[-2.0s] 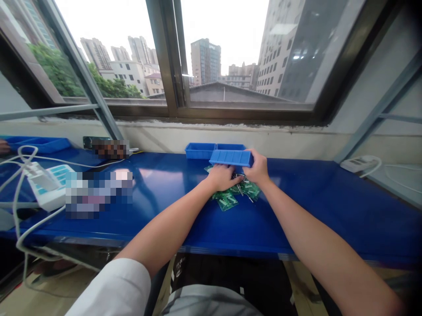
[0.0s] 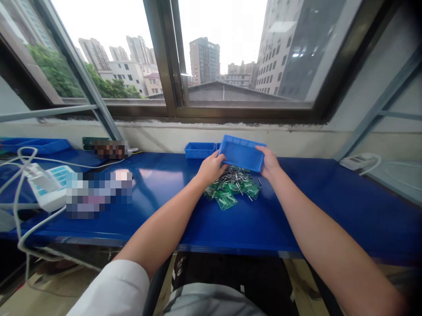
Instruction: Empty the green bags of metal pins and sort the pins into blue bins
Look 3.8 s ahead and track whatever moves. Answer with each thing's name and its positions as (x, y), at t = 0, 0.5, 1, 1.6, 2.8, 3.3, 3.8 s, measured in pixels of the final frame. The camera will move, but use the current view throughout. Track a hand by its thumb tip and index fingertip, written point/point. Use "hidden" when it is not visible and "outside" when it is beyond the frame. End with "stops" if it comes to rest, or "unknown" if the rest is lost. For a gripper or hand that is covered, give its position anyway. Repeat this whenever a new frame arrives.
blue plastic bin: (242, 154) (235, 144) (270, 148) (265, 155) (260, 153) stops
left hand: (228, 165)/(227, 162) (225, 158)/(223, 152) (209, 152)/(207, 146) (206, 157)/(202, 152) (211, 164)/(202, 152) (212, 164)/(204, 153) (212, 164)/(206, 155)
right hand: (256, 146)/(254, 147) (240, 156)/(243, 156) (271, 155)/(278, 154) (277, 160)/(284, 153) (267, 158)/(273, 153) (265, 156)/(265, 151) (266, 156)/(266, 151)

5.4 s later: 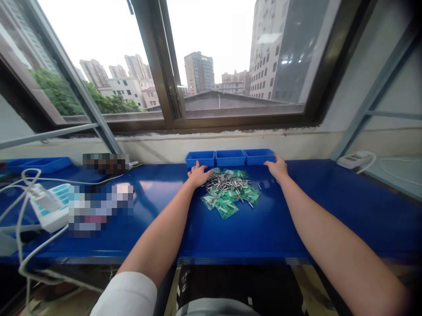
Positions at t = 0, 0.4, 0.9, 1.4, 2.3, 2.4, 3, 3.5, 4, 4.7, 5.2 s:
left hand: (213, 170)/(208, 168) (225, 182)/(218, 169) (232, 195)/(229, 173) (233, 194)/(229, 178) (231, 191)/(228, 176) (231, 187)/(227, 178) (221, 179)/(223, 173) (213, 177)/(221, 173) (228, 182)/(223, 171) (229, 184)/(223, 173) (229, 178)/(224, 174)
right hand: (265, 163)/(272, 155) (239, 183)/(240, 160) (228, 181)/(230, 172) (231, 178)/(227, 179) (230, 197)/(227, 175) (231, 193)/(226, 177) (236, 178)/(231, 169) (231, 176)/(230, 170) (228, 192)/(231, 168) (229, 186)/(229, 173) (230, 181)/(231, 168)

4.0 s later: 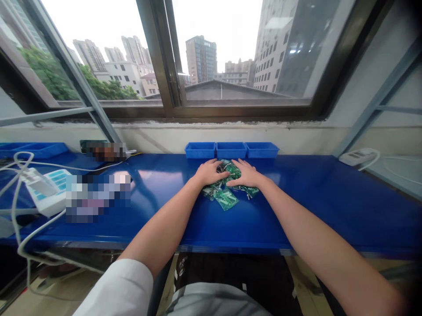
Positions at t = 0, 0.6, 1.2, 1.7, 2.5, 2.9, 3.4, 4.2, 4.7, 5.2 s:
left hand: (229, 174)/(224, 163) (229, 176)/(223, 164) (229, 170)/(224, 166) (225, 155)/(218, 159) (227, 166)/(220, 162) (226, 165)/(213, 162) (221, 166)/(214, 166) (233, 158)/(228, 169) (225, 157)/(225, 159) (226, 176)/(221, 162)
right hand: (228, 183)/(232, 160) (229, 178)/(230, 165) (230, 173)/(232, 160) (234, 164)/(239, 153) (230, 161)/(232, 161) (228, 162)/(230, 159) (215, 191)/(216, 169) (225, 174)/(228, 160) (248, 164)/(243, 156) (227, 183)/(232, 161)

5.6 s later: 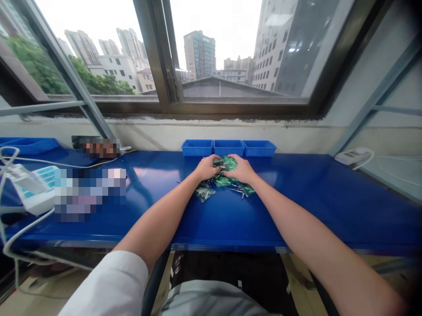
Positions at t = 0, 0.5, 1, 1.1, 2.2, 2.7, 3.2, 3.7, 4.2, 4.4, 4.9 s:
left hand: (221, 168)/(220, 159) (212, 165)/(213, 161) (219, 167)/(215, 161) (224, 169)/(219, 158) (222, 163)/(225, 162) (240, 166)/(244, 164) (239, 178)/(237, 156) (221, 194)/(221, 165) (219, 187)/(224, 162) (210, 183)/(221, 158) (201, 156)/(198, 161)
right hand: (225, 173)/(227, 157) (237, 161)/(243, 146) (233, 162)/(240, 159) (237, 156)/(241, 158) (234, 160)/(241, 161) (258, 140)/(247, 149) (241, 150)/(235, 156) (224, 175)/(227, 162) (228, 167)/(229, 152) (248, 145)/(237, 148) (236, 161)/(240, 160)

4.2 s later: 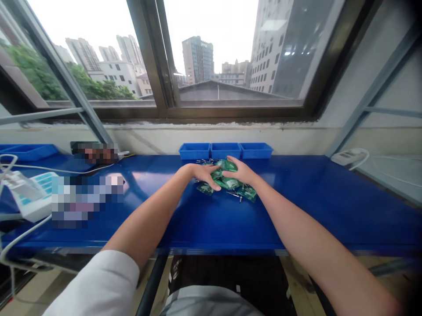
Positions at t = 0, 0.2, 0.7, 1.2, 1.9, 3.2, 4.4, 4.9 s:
small green plastic bag: hidden hidden hidden hidden hidden (232, 157) (222, 151) (199, 144)
left hand: (216, 190)/(221, 165) (206, 186)/(217, 161) (198, 159)/(195, 164) (193, 157)/(184, 164) (207, 148)/(207, 153) (211, 164)/(210, 168) (216, 153)/(217, 153) (197, 148)/(197, 144)
right hand: (225, 169)/(226, 155) (244, 147)/(233, 150) (233, 163)/(238, 163) (229, 164)/(234, 160) (229, 163)/(228, 162) (236, 154)/(238, 161) (234, 154)/(233, 156) (233, 162)/(232, 162)

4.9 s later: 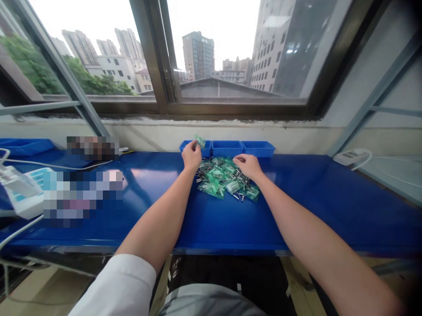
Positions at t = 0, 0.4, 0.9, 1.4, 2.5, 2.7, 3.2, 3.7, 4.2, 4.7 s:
small green plastic bag: hidden hidden hidden hidden (227, 159) (229, 158) (229, 161) (230, 156) (209, 148) hidden
right hand: (235, 160)/(233, 161) (233, 162)/(232, 161) (226, 169)/(229, 160) (227, 167)/(225, 167) (232, 150)/(231, 153) (235, 151)/(233, 151) (237, 154)/(231, 152) (233, 154)/(234, 161) (231, 161)/(230, 162) (230, 162)/(228, 163)

